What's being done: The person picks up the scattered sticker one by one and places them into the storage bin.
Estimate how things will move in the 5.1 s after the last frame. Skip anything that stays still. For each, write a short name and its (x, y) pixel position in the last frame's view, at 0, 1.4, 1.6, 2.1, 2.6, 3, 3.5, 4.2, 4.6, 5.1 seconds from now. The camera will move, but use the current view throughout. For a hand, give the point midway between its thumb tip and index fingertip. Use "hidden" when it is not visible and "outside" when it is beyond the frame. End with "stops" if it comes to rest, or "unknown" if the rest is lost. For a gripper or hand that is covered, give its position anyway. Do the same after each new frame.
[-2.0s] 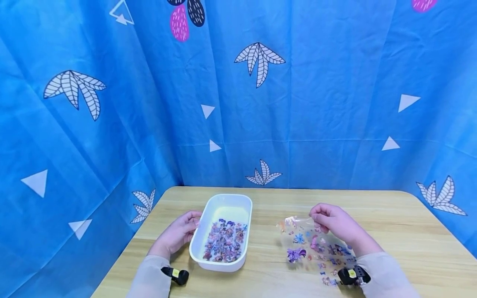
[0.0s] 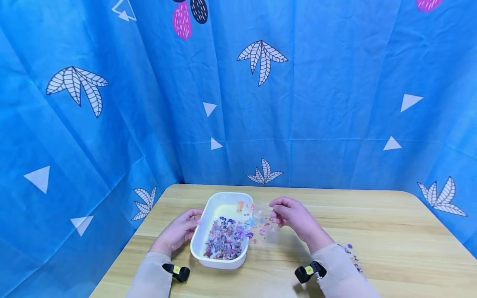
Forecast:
clear sticker sheet with colorful ponies: (254, 223) (229, 221) (227, 224) (227, 233) (225, 238) stops
right hand: (270, 208) (246, 214) (245, 215) (242, 219) (243, 217) (249, 214) (264, 208) (288, 209) (299, 211) (311, 214)

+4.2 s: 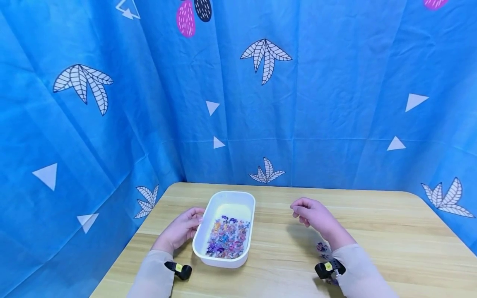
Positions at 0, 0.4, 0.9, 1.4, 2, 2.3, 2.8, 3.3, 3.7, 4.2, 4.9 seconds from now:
right hand: (290, 209) (301, 211) (314, 214) (325, 219) (330, 225) (335, 225) (343, 230) (346, 233) (349, 238) (352, 243) (352, 249)

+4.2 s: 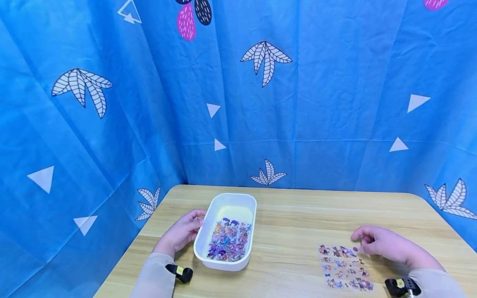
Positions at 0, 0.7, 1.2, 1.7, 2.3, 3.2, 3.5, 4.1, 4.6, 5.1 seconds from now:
clear sticker sheet with rows of small cartoon figures: (344, 267) (344, 267) (344, 266) (347, 264) (348, 262) (346, 256) (346, 255) (345, 253) (340, 249) (330, 243)
right hand: (354, 246) (354, 252) (356, 254) (360, 250) (360, 248) (358, 244) (356, 241) (354, 235) (348, 231) (340, 228)

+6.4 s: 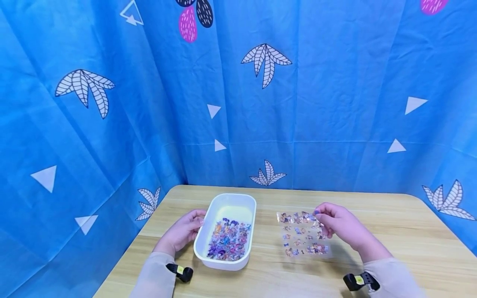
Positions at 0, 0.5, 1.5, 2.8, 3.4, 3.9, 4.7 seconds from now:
clear sticker sheet with rows of small cartoon figures: (303, 233) (294, 231) (274, 227) (238, 221) (231, 224) (230, 231) (229, 238)
right hand: (313, 217) (304, 215) (283, 212) (252, 211) (245, 213) (244, 217) (251, 214)

